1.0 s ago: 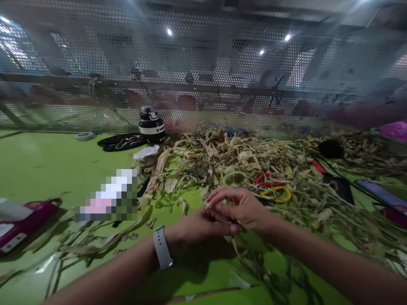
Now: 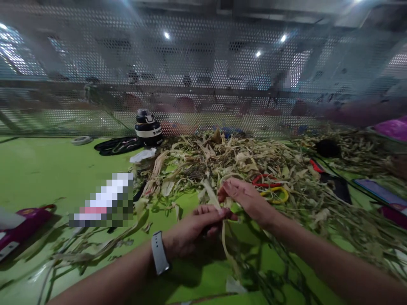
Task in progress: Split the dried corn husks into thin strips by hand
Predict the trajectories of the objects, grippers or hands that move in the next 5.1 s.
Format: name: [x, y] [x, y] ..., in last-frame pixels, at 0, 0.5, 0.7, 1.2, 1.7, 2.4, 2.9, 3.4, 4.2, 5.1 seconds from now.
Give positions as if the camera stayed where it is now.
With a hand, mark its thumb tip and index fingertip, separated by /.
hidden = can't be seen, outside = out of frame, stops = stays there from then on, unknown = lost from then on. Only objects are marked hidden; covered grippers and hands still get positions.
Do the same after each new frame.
dried corn husk strips: [223, 215] [219, 214] [216, 209] [208, 203] [212, 197] [213, 197] [214, 194] [215, 214] [219, 212] [216, 201]
left hand: [229, 210]/[236, 224] [228, 210]/[227, 225] [222, 201]/[222, 212] [211, 188]/[213, 199] [215, 190]/[207, 207] [211, 190]/[215, 190] [212, 189]/[209, 197] [226, 214]/[219, 218] [224, 207]/[227, 215] [216, 194]/[219, 202]
right hand: [223, 184]/[220, 198] [219, 195]/[226, 201] [225, 185]/[227, 188] [214, 208]/[209, 211] [222, 195]/[225, 198] [220, 198]/[223, 202] [222, 197]/[224, 203] [220, 217]/[209, 210] [226, 196]/[225, 204] [218, 208]/[214, 213]

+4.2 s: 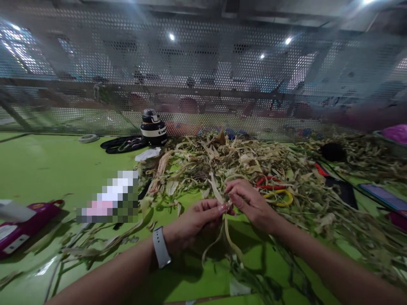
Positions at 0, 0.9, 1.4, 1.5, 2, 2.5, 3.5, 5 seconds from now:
dried corn husk strips: [225, 212] [222, 201] [222, 199] [223, 198] [228, 220] [228, 211] [219, 191] [220, 193]
left hand: [230, 207]/[232, 216] [221, 194]/[224, 202] [225, 196]/[222, 202] [223, 195]/[221, 203] [237, 226]/[233, 234] [231, 208]/[232, 215] [217, 191]/[215, 189] [221, 194]/[222, 195]
right hand: [231, 196]/[230, 205] [223, 208]/[219, 213] [229, 202]/[233, 209] [230, 199]/[233, 206] [223, 208]/[219, 204] [234, 185]/[230, 183] [230, 201]/[228, 204] [225, 213]/[223, 217]

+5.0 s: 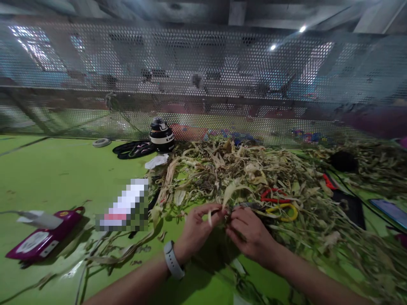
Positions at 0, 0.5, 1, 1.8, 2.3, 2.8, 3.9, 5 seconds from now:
dried corn husk strips: [225, 209] [224, 210] [229, 213] stops
left hand: [227, 212]/[227, 212] [223, 208]/[225, 205] [229, 220]/[230, 212] [230, 227]/[230, 224] [229, 224]/[229, 222] [231, 220]/[230, 213] [226, 213]/[231, 213] [229, 220]/[229, 215]
right hand: [229, 229]/[228, 233] [230, 227]/[228, 227] [234, 217]/[235, 221] [231, 218]/[229, 220] [235, 214]/[232, 215] [233, 214]/[228, 217] [236, 213]/[233, 215] [233, 210]/[237, 218]

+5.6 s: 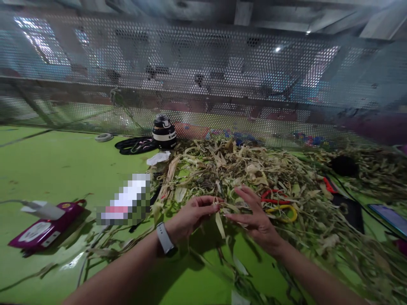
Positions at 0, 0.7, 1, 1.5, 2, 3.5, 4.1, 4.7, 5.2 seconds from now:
dried corn husk strips: [219, 209] [226, 215] [226, 216] [226, 216] [226, 218] [231, 222] [232, 221] [236, 233] [234, 227]
left hand: [222, 208]/[223, 202] [232, 219]/[220, 213] [227, 220]/[220, 212] [224, 221]/[220, 212] [221, 225]/[222, 219] [234, 233]/[231, 221] [234, 224]/[235, 232] [239, 243]/[236, 251] [235, 228]/[232, 237]
right hand: [237, 220]/[226, 217] [231, 218]/[230, 219] [229, 218]/[228, 218] [230, 219]/[231, 222] [229, 220]/[231, 220] [230, 217]/[234, 217] [231, 216]/[234, 218] [233, 212]/[236, 214] [238, 202]/[237, 212]

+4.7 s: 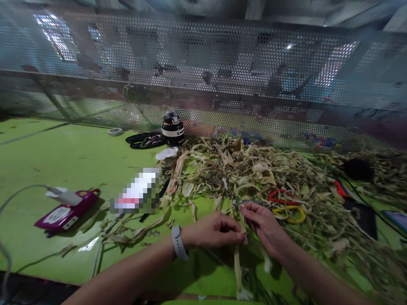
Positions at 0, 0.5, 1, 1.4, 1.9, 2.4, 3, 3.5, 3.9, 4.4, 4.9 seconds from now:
dried corn husk strips: [244, 229] [241, 223] [240, 227] [232, 211] [230, 211] [232, 209] [238, 218] [241, 219] [233, 210] stops
left hand: [247, 238]/[243, 246] [243, 224]/[239, 232] [248, 235]/[237, 245] [238, 206]/[230, 218] [239, 212]/[231, 220] [237, 206]/[234, 214] [246, 226]/[241, 230] [247, 227]/[238, 235] [235, 205]/[237, 209] [236, 204]/[238, 209] [236, 203]/[232, 211]
right hand: [240, 208]/[243, 211] [246, 199]/[244, 209] [238, 212]/[240, 218] [237, 215]/[243, 224] [248, 200]/[249, 212] [230, 226]/[241, 240] [241, 208]/[239, 207] [243, 205]/[242, 208] [227, 233]/[229, 239] [225, 240]/[231, 245] [237, 211]/[243, 229]

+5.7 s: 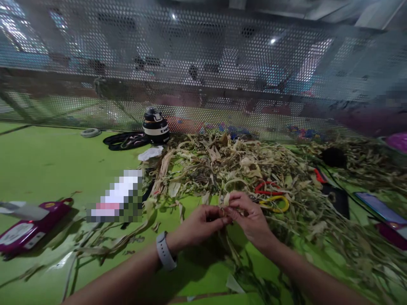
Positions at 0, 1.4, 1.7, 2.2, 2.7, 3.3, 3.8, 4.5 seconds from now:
dried corn husk strips: [226, 212] [223, 203] [215, 193] [208, 187] [215, 193] [221, 196] [211, 193] [218, 198]
left hand: [232, 220]/[229, 229] [222, 203]/[224, 208] [211, 191]/[214, 189] [208, 187]/[206, 186] [217, 198]/[216, 194] [220, 203]/[219, 196] [213, 191]/[210, 189] [216, 203]/[219, 193]
right hand: [226, 208]/[227, 212] [244, 191]/[242, 190] [225, 211]/[225, 210] [212, 208]/[213, 216] [223, 199]/[221, 201] [225, 194]/[225, 199] [222, 201]/[219, 189] [223, 196]/[223, 202]

